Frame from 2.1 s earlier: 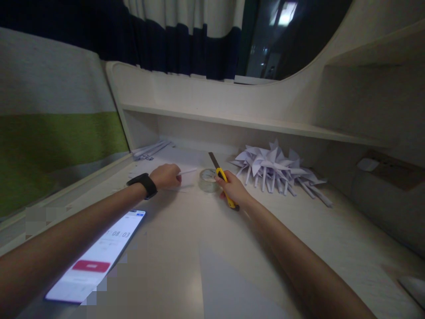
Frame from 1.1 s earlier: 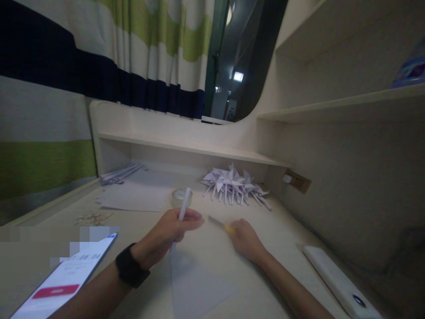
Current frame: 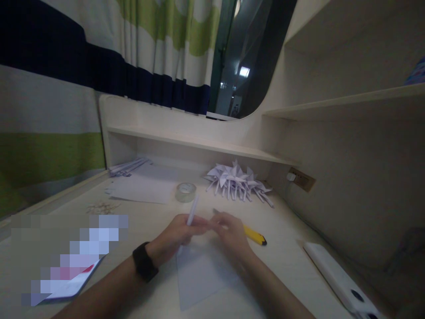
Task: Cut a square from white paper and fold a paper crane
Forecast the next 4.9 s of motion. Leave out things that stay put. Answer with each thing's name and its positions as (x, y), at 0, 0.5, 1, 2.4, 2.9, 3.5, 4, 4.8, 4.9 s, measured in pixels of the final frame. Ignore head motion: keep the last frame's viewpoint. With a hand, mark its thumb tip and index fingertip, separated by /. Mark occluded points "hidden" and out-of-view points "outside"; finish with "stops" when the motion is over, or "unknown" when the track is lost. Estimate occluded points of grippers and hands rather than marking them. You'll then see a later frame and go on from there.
rolled white paper tube: (189, 223) (190, 226) (203, 254) (205, 222) (208, 234) stops
left hand: (209, 227)/(211, 226) (208, 227)/(211, 230) (216, 273)/(223, 286) (206, 221)/(211, 227) (210, 228)/(209, 239) (210, 229)/(210, 240) (210, 228)/(209, 244) (211, 231)/(209, 247) (211, 231)/(210, 247)
right hand: (210, 222)/(210, 226) (217, 225)/(219, 223) (214, 246)/(217, 211) (218, 220)/(219, 220) (214, 224)/(213, 224) (213, 224)/(211, 223) (210, 224)/(209, 224) (209, 228)/(213, 220) (209, 227)/(213, 223)

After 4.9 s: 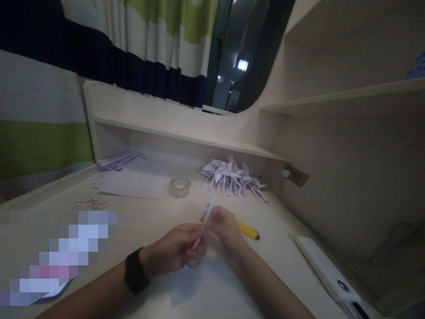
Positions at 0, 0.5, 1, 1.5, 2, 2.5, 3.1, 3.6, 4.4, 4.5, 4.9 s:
rolled white paper tube: (203, 229) (203, 228) (202, 220) (205, 220) (205, 221) (204, 221) (201, 219) (202, 219) (203, 222) (203, 223) (202, 225)
left hand: (204, 227)/(203, 243) (203, 225)/(203, 234) (205, 221)/(201, 218) (203, 223)/(203, 222) (205, 222)/(205, 221) (205, 221)/(207, 218) (205, 218)/(206, 218) (204, 220)/(207, 219) (205, 224)/(210, 230) (205, 225)/(209, 228) (204, 228)/(208, 227)
right hand: (202, 223)/(207, 219) (204, 221)/(209, 222) (206, 219)/(203, 214) (208, 215)/(209, 216) (209, 215)/(209, 217) (209, 212)/(207, 216) (206, 219)/(204, 216) (206, 218)/(208, 214) (204, 223)/(203, 226) stops

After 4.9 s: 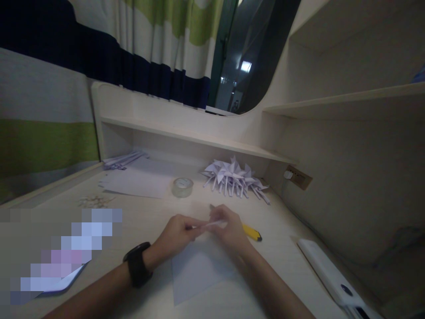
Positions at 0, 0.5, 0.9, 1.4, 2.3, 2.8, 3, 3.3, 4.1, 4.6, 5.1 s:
rolled white paper tube: (205, 225) (206, 225) (206, 225) (205, 224) (205, 217) (208, 211) (207, 211) (206, 209) (193, 198) (206, 218) (205, 224)
left hand: (207, 228)/(211, 227) (205, 226)/(207, 229) (205, 228)/(206, 228) (204, 228)/(206, 226) (202, 221)/(204, 217) (196, 216)/(202, 213) (194, 216)/(197, 213) (193, 211)/(192, 216) (198, 198)/(203, 200) (204, 220)/(201, 235) (206, 227)/(207, 233)
right hand: (206, 226)/(209, 219) (207, 225)/(207, 225) (207, 225)/(207, 225) (208, 225)/(206, 225) (214, 217)/(213, 212) (220, 211)/(220, 208) (222, 210)/(221, 207) (222, 209)/(221, 207) (209, 213)/(208, 205) (215, 213)/(214, 206) (215, 216)/(216, 216)

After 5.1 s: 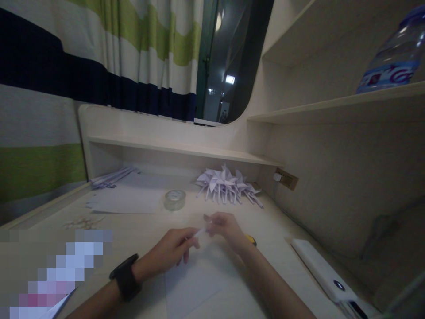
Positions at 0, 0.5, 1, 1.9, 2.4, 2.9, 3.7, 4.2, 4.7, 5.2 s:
rolled white paper tube: (197, 235) (196, 236) (190, 232) (182, 227) (172, 250) (182, 247) (179, 260) (180, 259) (173, 255) (172, 251)
left hand: (198, 238)/(200, 244) (200, 236)/(202, 241) (198, 226)/(199, 232) (191, 218)/(191, 224) (192, 220)/(192, 229) (190, 220)/(194, 223) (188, 220)/(188, 231) (192, 223)/(191, 234) stops
right hand: (206, 225)/(208, 225) (202, 226)/(205, 229) (195, 220)/(199, 224) (192, 214)/(187, 218) (191, 217)/(186, 220) (190, 216)/(191, 218) (190, 220)/(191, 224) (191, 221)/(194, 226) (192, 217)/(194, 223) (194, 218)/(194, 223)

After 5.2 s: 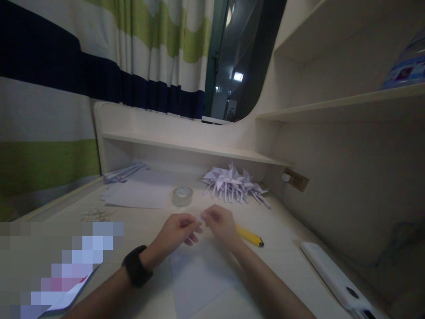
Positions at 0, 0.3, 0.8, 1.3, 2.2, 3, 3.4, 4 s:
rolled white paper tube: (181, 245) (180, 246) (175, 250) (177, 254) (176, 256) (176, 264) (170, 262) (177, 253)
left hand: (203, 222)/(201, 229) (203, 223)/(203, 230) (204, 227)/(203, 232) (204, 226)/(202, 233) (203, 232)/(200, 242) (200, 237)/(198, 249) (200, 229)/(199, 239) (206, 229)/(202, 240)
right hand: (202, 215)/(202, 220) (202, 217)/(202, 224) (201, 220)/(201, 225) (202, 222)/(198, 226) (200, 228)/(199, 230) (200, 235)/(199, 238) (198, 225)/(199, 226) (211, 218)/(209, 219)

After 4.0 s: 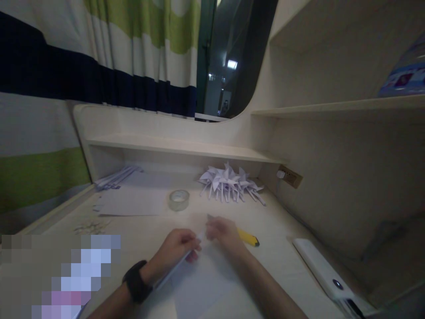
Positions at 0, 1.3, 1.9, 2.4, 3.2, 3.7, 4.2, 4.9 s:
rolled white paper tube: (176, 264) (180, 263) (181, 260) (173, 249) (173, 240) stops
yellow utility knife: (242, 234) (242, 234) (242, 234) (232, 227) (209, 230) (209, 231) (209, 230) (219, 234)
left hand: (203, 238)/(200, 248) (201, 237)/(200, 245) (200, 241)/(199, 248) (192, 223)/(194, 223) (187, 217)/(188, 215) stops
right hand: (208, 226)/(206, 226) (208, 235)/(200, 225) (211, 237)/(200, 230) (228, 232)/(230, 222) (207, 239)/(200, 218) (208, 236)/(200, 218) (208, 235)/(200, 218) (212, 235)/(199, 220)

